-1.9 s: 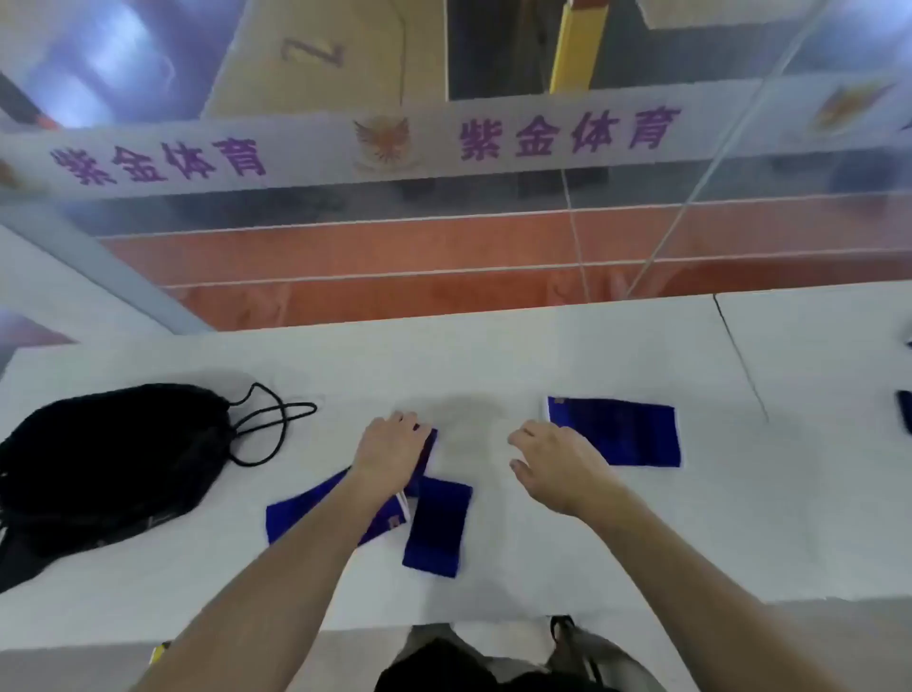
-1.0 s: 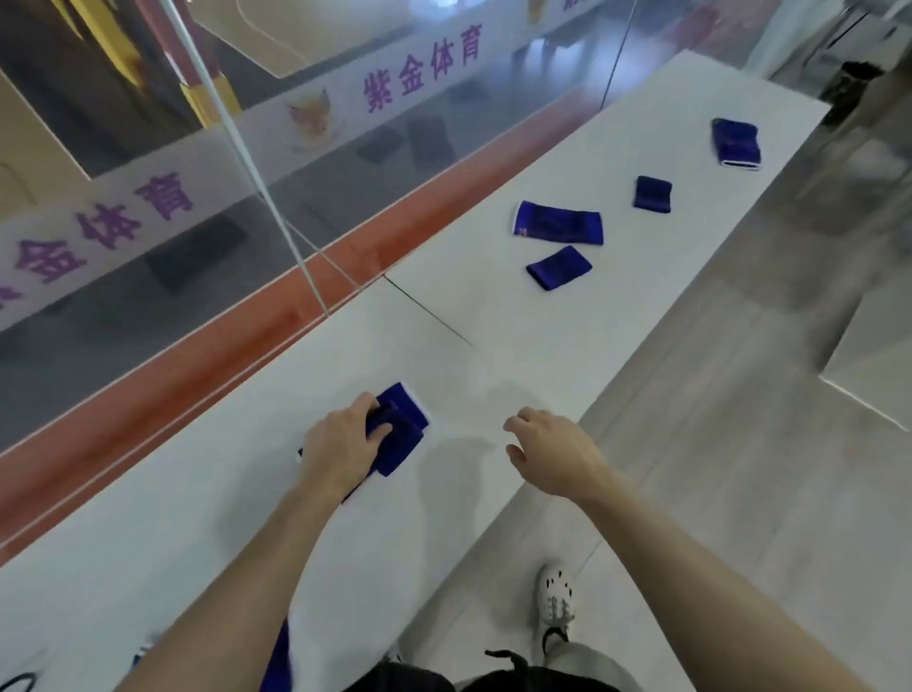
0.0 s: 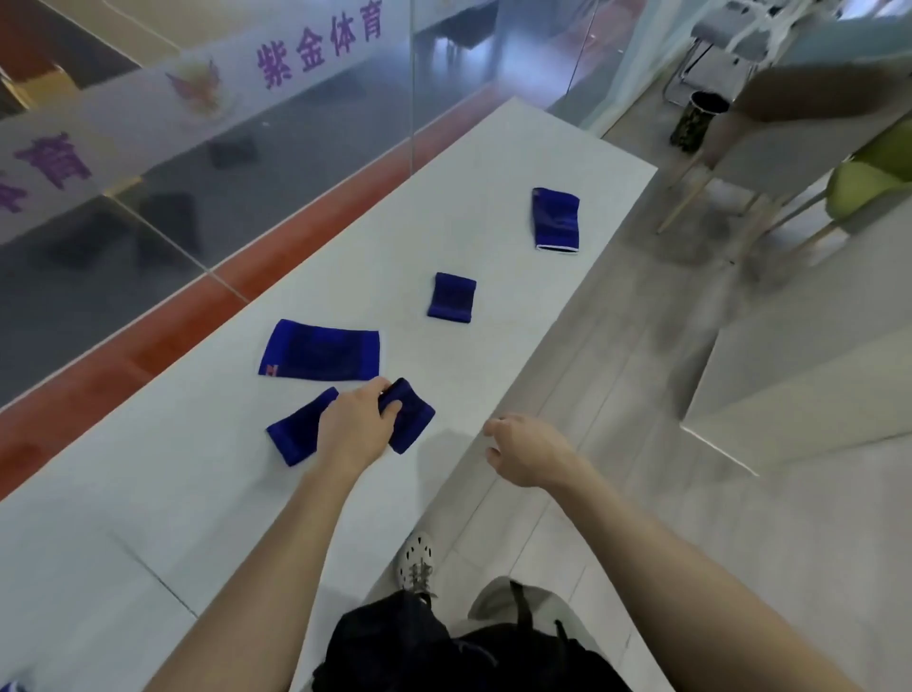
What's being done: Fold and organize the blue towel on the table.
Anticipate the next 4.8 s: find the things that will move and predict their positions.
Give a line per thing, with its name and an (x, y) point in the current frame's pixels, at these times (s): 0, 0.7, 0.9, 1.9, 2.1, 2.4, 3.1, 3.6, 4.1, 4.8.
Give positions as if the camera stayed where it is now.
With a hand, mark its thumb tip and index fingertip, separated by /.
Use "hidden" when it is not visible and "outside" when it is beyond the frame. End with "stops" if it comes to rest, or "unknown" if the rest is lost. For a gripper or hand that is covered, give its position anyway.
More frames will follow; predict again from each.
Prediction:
small blue wristband: (403, 414) (406, 376) (392, 387) (325, 385) (312, 390) (311, 384) (273, 458) (119, 681) outside outside
small blue wristband: (452, 297) (443, 307) (441, 309) (349, 361) (336, 368) (326, 370) (278, 450) (119, 681) outside outside
left hand: (395, 397)/(388, 394) (389, 376)/(392, 365) (378, 390)/(379, 380) (313, 377)/(329, 360) (298, 379)/(312, 366) (298, 389)/(290, 368) (225, 471)/(238, 469) outside outside outside
right hand: (494, 445)/(498, 441) (450, 308)/(460, 284) (451, 307)/(453, 301) (335, 345)/(337, 341) (316, 351)/(318, 345) (310, 356)/(315, 325) (281, 409)/(277, 399) (125, 645)/(134, 594) outside outside

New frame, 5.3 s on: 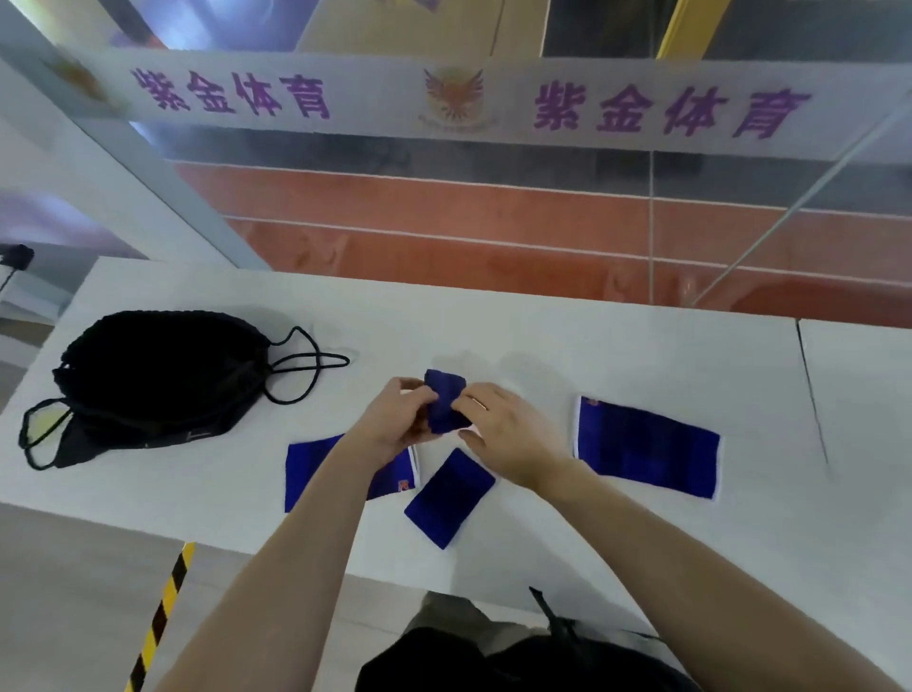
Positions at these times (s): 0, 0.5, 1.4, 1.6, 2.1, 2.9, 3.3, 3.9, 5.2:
small blue wristband: (450, 498) (447, 495) (511, 476) (516, 478) (604, 533) outside outside outside outside
left hand: (435, 396)/(430, 389) (444, 409)/(439, 402) (492, 438)/(500, 425) (526, 467)/(547, 435) (613, 520)/(611, 506) outside outside outside outside
right hand: (467, 429)/(458, 406) (459, 508)/(466, 488) (515, 496)/(523, 476) (569, 515)/(580, 494) (756, 615)/(768, 589) outside outside outside outside

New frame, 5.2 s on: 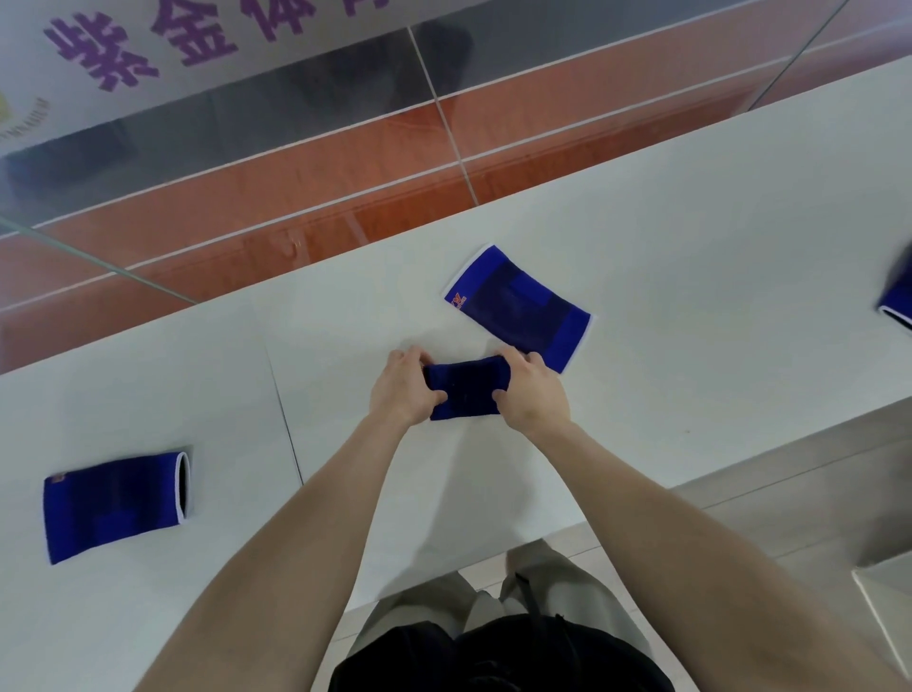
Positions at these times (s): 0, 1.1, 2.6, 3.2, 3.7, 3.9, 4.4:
small blue wristband: (467, 388) (389, 416) outside outside outside outside outside
small blue wristband: (467, 388) (393, 412) outside outside outside outside outside
left hand: (441, 398)/(430, 370) (385, 421)/(378, 402) outside/(5, 604) outside outside outside outside
right hand: (500, 392)/(502, 351) (405, 424)/(422, 426) (23, 633)/outside outside outside/(1, 529) (8, 555)/(14, 528) (23, 556)/(8, 533)

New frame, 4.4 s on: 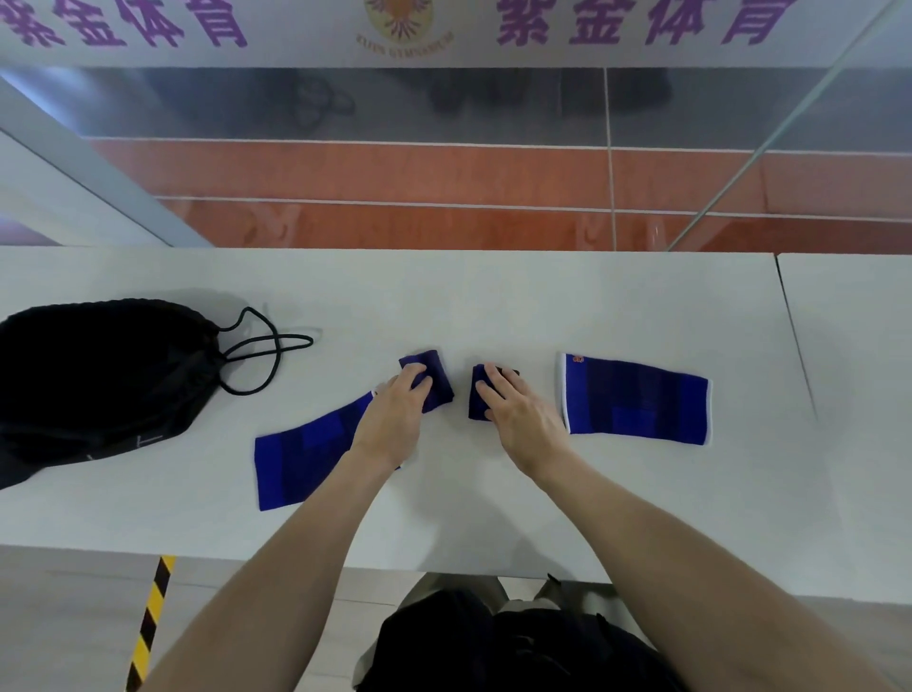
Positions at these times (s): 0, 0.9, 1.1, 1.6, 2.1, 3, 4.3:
blue sleeve with white trim: (316, 452) (316, 452) (316, 452) (316, 452) (340, 474) (585, 464) (635, 402)
left hand: (406, 412)/(424, 383) (416, 394)/(436, 384) (414, 395)/(439, 383) (410, 389)/(429, 372) (372, 500)/(349, 427) (574, 472)/(574, 432) (550, 381)/(545, 399)
right hand: (499, 414)/(486, 388) (493, 407)/(479, 381) (492, 402)/(475, 377) (485, 399)/(482, 383) (446, 462)/(452, 445) (613, 523)/(626, 466) (702, 401)/(699, 397)

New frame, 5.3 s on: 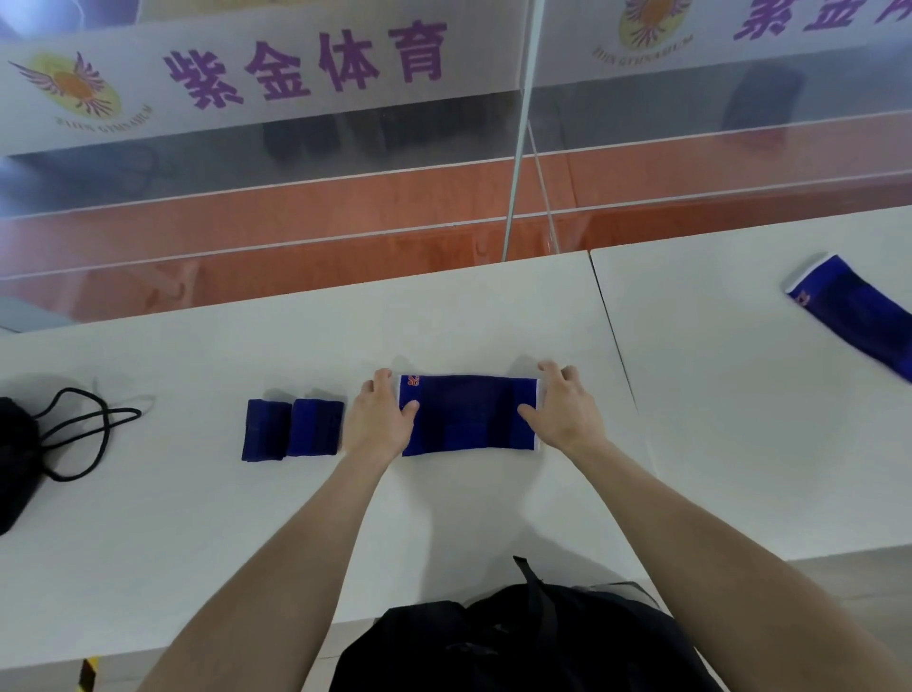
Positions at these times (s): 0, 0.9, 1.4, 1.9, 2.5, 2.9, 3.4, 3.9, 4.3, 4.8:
blue sleeve with white trim: (467, 414) (470, 400) (464, 412) (468, 413) (473, 402) (483, 404) (482, 406) (477, 407) (467, 406) (471, 390)
blue sleeve with white trim: (467, 417) (470, 394) (465, 409) (468, 410) (472, 400) (482, 402) (481, 403) (473, 403) (463, 402) (470, 389)
left hand: (411, 401)/(388, 379) (390, 423)/(410, 423) (407, 416)/(390, 409) (411, 423)/(411, 408) (417, 393)/(412, 380) (431, 394)/(427, 373) (457, 400)/(456, 386) (460, 399)/(450, 389) (448, 409)/(443, 383) (419, 397)/(443, 373)
right hand: (527, 407)/(544, 373) (559, 407)/(540, 397) (507, 406)/(549, 399) (469, 454)/(450, 419) (527, 394)/(538, 367) (536, 400)/(543, 401) (492, 377)/(514, 373) (479, 378)/(486, 383) (484, 353)/(498, 369) (470, 402)/(472, 392)

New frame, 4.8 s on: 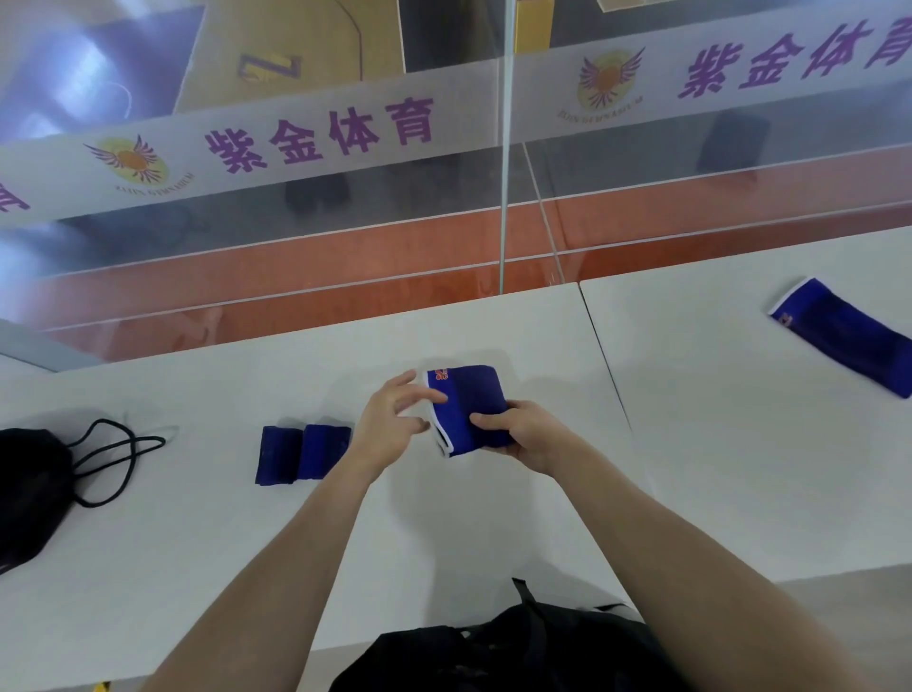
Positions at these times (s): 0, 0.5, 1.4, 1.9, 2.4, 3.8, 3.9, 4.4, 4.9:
small blue wristband: (325, 451) (325, 451) (321, 450) (316, 448) (308, 452) (398, 475) hidden hidden hidden
small blue wristband: (325, 451) (325, 451) (321, 450) (316, 448) (308, 452) (398, 475) hidden hidden hidden
blue sleeve with white trim: (467, 408) (434, 420) (390, 446) (373, 440) (372, 444) (432, 454) (432, 454) hidden hidden
blue sleeve with white trim: (467, 408) (434, 420) (390, 446) (373, 440) (372, 444) (432, 454) (432, 454) hidden hidden
blue sleeve with white trim: (845, 335) (845, 335) (845, 335) (845, 335) (845, 335) (845, 335) (845, 335) (831, 332) outside
left hand: (421, 419)/(443, 396) (404, 414)/(406, 411) (317, 471)/(336, 455) (317, 470)/(336, 455) (307, 471)/(339, 447) (749, 499)/(746, 479) (804, 505)/(799, 483) (864, 399)/(840, 354) outside
right hand: (469, 423)/(472, 415) (449, 424)/(448, 424) (421, 462)/(433, 417) (379, 470)/(381, 430) (382, 464)/(382, 425) outside outside outside outside

